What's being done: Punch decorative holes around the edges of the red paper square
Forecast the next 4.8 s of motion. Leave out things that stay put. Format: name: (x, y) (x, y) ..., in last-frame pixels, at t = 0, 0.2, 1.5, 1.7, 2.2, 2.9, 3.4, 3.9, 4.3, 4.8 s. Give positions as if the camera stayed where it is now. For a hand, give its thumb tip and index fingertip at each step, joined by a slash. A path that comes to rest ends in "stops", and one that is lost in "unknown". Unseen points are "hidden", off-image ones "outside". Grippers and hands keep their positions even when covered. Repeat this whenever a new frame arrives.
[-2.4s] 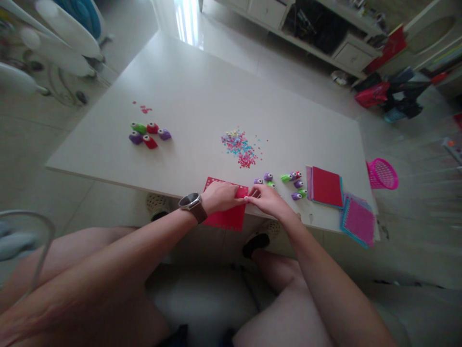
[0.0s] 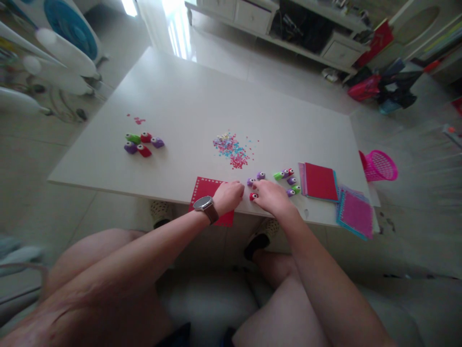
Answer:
left hand: (240, 196)/(240, 198) (239, 195)/(240, 198) (224, 198)/(226, 198) (227, 199)/(230, 196) stops
right hand: (254, 195)/(252, 189) (254, 196)/(252, 189) (248, 189)/(240, 185) (252, 187)/(245, 185) (254, 195)/(255, 194) (257, 188)/(256, 184) (266, 182)/(261, 179) (263, 183)/(260, 178) (262, 184)/(259, 178) (276, 186)/(267, 181)

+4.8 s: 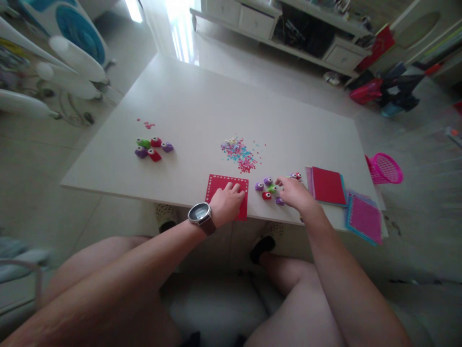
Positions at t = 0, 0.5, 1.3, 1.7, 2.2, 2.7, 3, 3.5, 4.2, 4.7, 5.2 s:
red paper square with punched border: (227, 197) (227, 197) (228, 203) (225, 207) stops
small green craft punch: (272, 189) (273, 193) (261, 195) (255, 200) (251, 199) (250, 200) (250, 199) (250, 201) (249, 201) (245, 201) (243, 201)
left hand: (237, 206)/(241, 201) (238, 204)/(242, 198) (230, 192)/(235, 185) (228, 195)/(233, 187) (230, 195)/(234, 189) (230, 195)/(234, 188) (230, 196)/(234, 188) (229, 195)/(235, 188) (227, 197)/(232, 198) (229, 197)/(232, 197) (231, 201)/(233, 198)
right hand: (284, 190)/(274, 185) (280, 194)/(271, 189) (260, 197)/(256, 194) (256, 203)/(249, 200) (253, 201)/(250, 200) (250, 202)/(250, 201) (251, 202)/(252, 201) (251, 203)/(250, 202) (249, 204)/(248, 203) (246, 201)/(244, 202) (244, 200)/(244, 201)

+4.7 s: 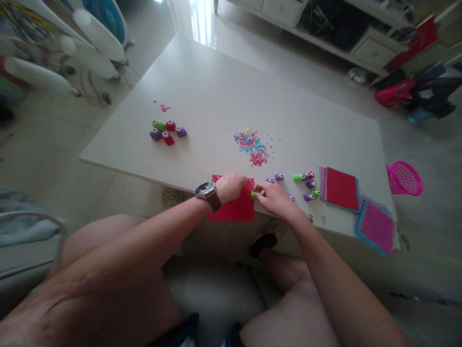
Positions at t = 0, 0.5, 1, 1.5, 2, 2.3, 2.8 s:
small green craft punch: (254, 195) (252, 194) (253, 195) (255, 194) (257, 193) (259, 193) (265, 191)
left hand: (237, 189)/(241, 189) (239, 193)/(241, 191) (257, 195)/(241, 191) (256, 195)/(244, 190) unknown
right hand: (254, 194)/(252, 195) (252, 194)/(252, 195) (253, 194)/(257, 194) (254, 195)/(258, 197) (252, 196)/(258, 197) (259, 191)/(263, 193) (272, 191)/(265, 191)

